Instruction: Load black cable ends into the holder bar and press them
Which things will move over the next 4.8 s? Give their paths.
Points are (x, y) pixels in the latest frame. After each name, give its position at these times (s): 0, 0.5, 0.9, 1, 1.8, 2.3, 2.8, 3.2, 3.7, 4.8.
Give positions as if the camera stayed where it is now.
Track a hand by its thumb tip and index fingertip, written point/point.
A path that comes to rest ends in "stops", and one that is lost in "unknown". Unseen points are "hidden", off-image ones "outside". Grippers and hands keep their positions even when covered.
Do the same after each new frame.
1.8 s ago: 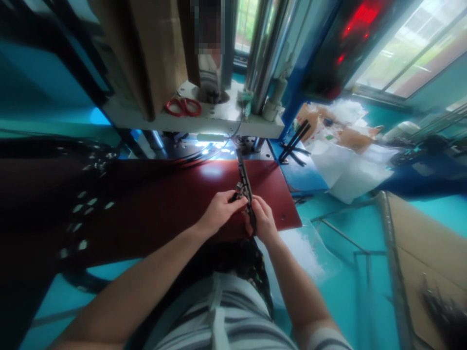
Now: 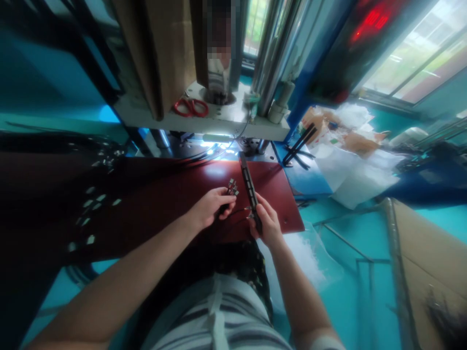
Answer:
black slotted holder bar: (250, 194) (250, 193) (249, 191) (247, 191) (248, 193) (244, 192) (246, 193) (239, 193) stops
bunch of black cables: (223, 204) (231, 203) (231, 204) (230, 204) (227, 212) (224, 214) (225, 214) (221, 214) (222, 213) (220, 208)
left hand: (240, 199)/(233, 198) (245, 201)/(239, 207) (249, 202)/(242, 206) (249, 201)/(242, 205) (248, 196)/(244, 199) (240, 183)/(238, 193) (242, 188)/(235, 196) (238, 185)/(232, 193) (233, 182)/(227, 189) (217, 169)/(215, 176)
right hand: (258, 204)/(253, 192) (258, 205)/(252, 192) (257, 204)/(250, 192) (254, 205)/(249, 191) (257, 204)/(250, 192) (254, 204)/(248, 192) (256, 205)/(250, 192) (248, 206)/(244, 193) (253, 206)/(247, 194) (253, 205)/(249, 194)

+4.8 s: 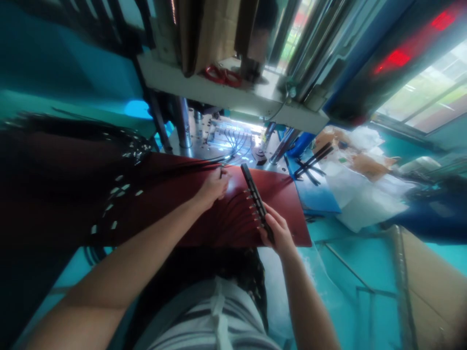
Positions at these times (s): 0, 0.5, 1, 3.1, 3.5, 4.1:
black slotted holder bar: (257, 201) (255, 205) (253, 205) (246, 214) stops
black slotted holder bar: (236, 129) (236, 129) (236, 129) hidden (233, 133) (241, 149)
bunch of black cables: (201, 163) (201, 163) (201, 163) (224, 157) (228, 167) (244, 188)
left hand: (235, 175)/(232, 181) (240, 188)/(232, 199) (240, 189)/(230, 199) (218, 164)/(219, 164) (234, 160)/(237, 168) (258, 180)/(258, 187)

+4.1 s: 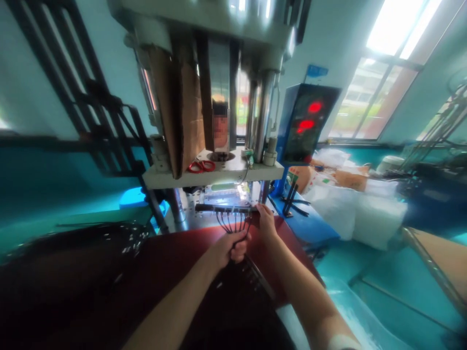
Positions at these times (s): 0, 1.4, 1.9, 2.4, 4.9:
black slotted holder bar: (227, 209) (275, 236) stops
bunch of black cables: (239, 290) (239, 290) (239, 290) (239, 290) (220, 264)

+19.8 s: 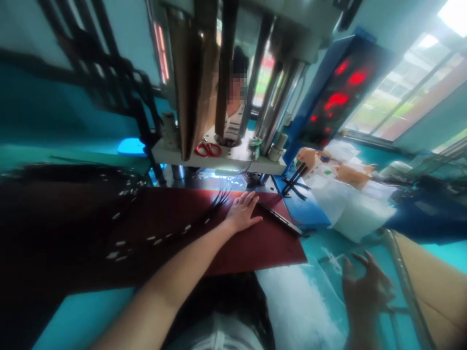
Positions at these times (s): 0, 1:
left hand: (261, 217)/(258, 198) (207, 245)/(202, 250)
right hand: (344, 253)/(354, 246) (206, 250)/(210, 254)

